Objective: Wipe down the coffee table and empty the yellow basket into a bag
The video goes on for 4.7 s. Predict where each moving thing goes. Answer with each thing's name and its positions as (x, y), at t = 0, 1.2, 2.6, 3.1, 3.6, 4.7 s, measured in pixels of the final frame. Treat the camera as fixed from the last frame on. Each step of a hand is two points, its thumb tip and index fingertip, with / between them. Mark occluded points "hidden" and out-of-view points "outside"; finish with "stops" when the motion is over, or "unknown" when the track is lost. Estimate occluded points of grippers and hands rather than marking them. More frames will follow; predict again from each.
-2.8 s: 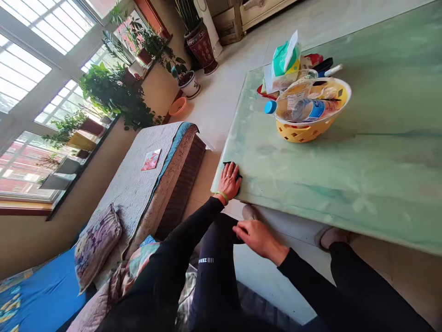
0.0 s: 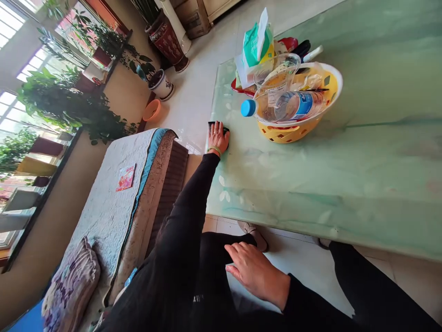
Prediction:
dark gray and green cleaning cloth: (218, 130) (238, 129) (291, 137) (310, 129) (305, 120) (332, 133)
yellow basket with plastic bottle and trash: (297, 104) (292, 105) outside outside outside outside
left hand: (228, 134)/(224, 123) (247, 135)/(241, 122) (296, 142)/(298, 127) (317, 135)/(319, 117) (313, 125)/(317, 109) (340, 147)/(349, 125)
right hand: (229, 266)/(228, 257) (298, 131)/(299, 120) (436, 143)/outside (438, 147)/outside (441, 145)/outside outside

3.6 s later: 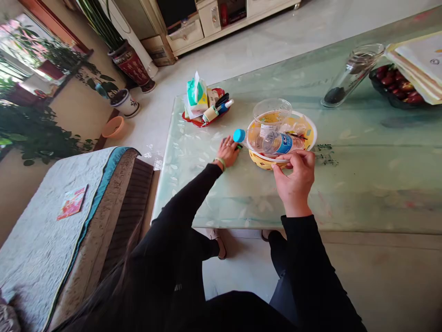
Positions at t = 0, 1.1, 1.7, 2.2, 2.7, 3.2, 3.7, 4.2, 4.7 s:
dark gray and green cleaning cloth: (233, 146) (246, 155) (260, 142) (263, 143) (273, 154) (272, 127) (239, 159) (244, 115) (225, 176)
yellow basket with plastic bottle and trash: (280, 140) (301, 138) (314, 139) (319, 134) (329, 135) (332, 130) stops
left hand: (237, 149)/(239, 139) (251, 165)/(255, 150) (268, 147)/(268, 134) (267, 151)/(272, 137) (277, 160)/(282, 146) (278, 135)/(282, 123) (243, 168)/(245, 154) (249, 121)/(248, 111) (230, 184)/(234, 169)
right hand: (276, 165)/(277, 159) (292, 159)/(294, 152) (305, 160)/(308, 152) (309, 159)/(311, 151) (315, 159)/(318, 152) (316, 155)/(320, 144) (327, 158)/(324, 154) (246, 178)/(241, 177) (258, 172)/(256, 171)

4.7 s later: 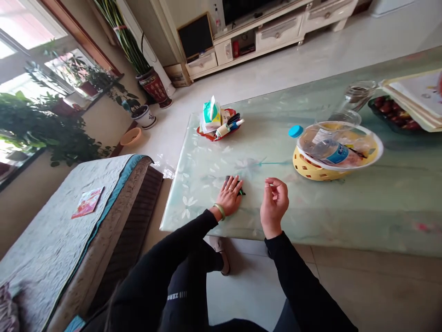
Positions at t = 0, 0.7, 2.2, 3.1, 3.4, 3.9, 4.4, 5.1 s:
dark gray and green cleaning cloth: (235, 186) (241, 144) (261, 172) (218, 158) (213, 173) (218, 151) (223, 193) (227, 179)
left hand: (239, 195)/(243, 180) (245, 147)/(245, 138) (264, 183)/(270, 170) (224, 163)/(223, 153) (217, 180)/(217, 169) (222, 154)/(220, 146) (218, 183)/(228, 179) (214, 174)/(214, 168)
right hand: (268, 183)/(266, 182) (260, 182)/(258, 182) (346, 160)/(338, 172) (312, 171)/(300, 177) (294, 173)/(284, 180) (284, 173)/(278, 179) (226, 185)/(229, 183) (229, 170)/(234, 174)

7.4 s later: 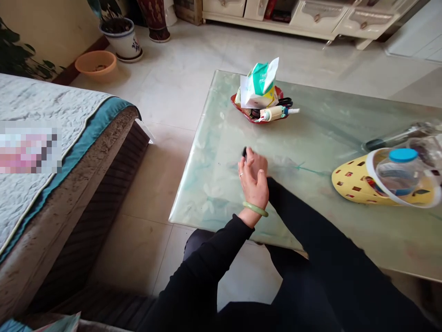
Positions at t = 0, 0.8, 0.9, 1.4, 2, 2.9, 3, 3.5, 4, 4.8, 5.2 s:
dark gray and green cleaning cloth: (247, 154) (270, 174) (268, 176) (275, 166) (259, 150) (295, 132) (299, 131) (298, 151) (283, 164) (271, 141) (297, 126)
left hand: (259, 173)/(255, 161) (262, 164)/(259, 159) (262, 162)/(262, 162) (271, 163)/(270, 157) (272, 175)/(272, 165) (269, 191)/(264, 178) (269, 192)/(264, 179) (269, 190)/(264, 179) (267, 190)/(262, 178) (264, 189)/(260, 176) (268, 190)/(263, 175)
right hand: (243, 159)/(242, 156) (269, 163)/(265, 166) (265, 163)/(264, 166) (278, 160)/(273, 158) (259, 153)/(259, 150) unknown

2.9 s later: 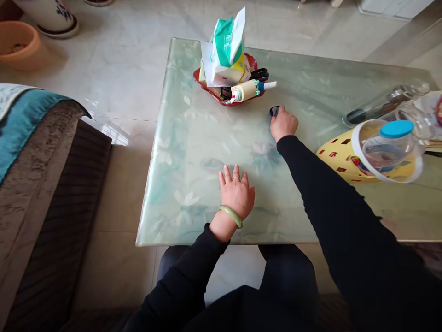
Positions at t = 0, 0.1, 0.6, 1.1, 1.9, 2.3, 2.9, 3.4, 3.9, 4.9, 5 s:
dark gray and green cleaning cloth: (273, 112) (278, 109) (278, 134) (263, 151) (248, 126) (275, 104) (247, 113) (247, 114) (246, 120) (244, 141) (277, 132)
left hand: (251, 186)/(245, 171) (251, 187)/(245, 172) (250, 186)/(245, 173) (248, 185)/(242, 171) (246, 185)/(240, 169) (249, 185)/(243, 168) (243, 179)/(234, 163) (242, 179)/(232, 163) (240, 179)/(230, 163) (236, 176)/(225, 160) (238, 175)/(227, 160)

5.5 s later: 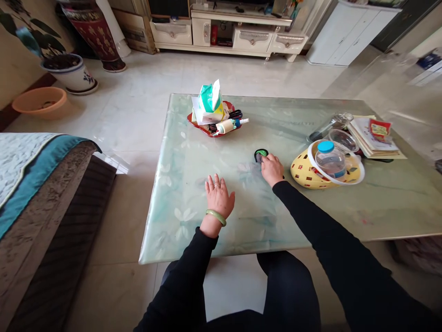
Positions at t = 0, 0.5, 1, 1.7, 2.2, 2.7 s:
dark gray and green cleaning cloth: (262, 157) (257, 155) (255, 161) (210, 171) (197, 145) (213, 174)
left hand: (231, 192)/(221, 179) (232, 191)/(222, 179) (232, 192)/(222, 179) (213, 179)/(200, 170) (221, 176)/(206, 165) (215, 177)/(202, 168)
right hand: (257, 164)/(254, 159) (259, 163)/(256, 157) (257, 164)/(254, 158) (213, 175)/(208, 171) (196, 143)/(195, 143) (215, 175)/(214, 171)

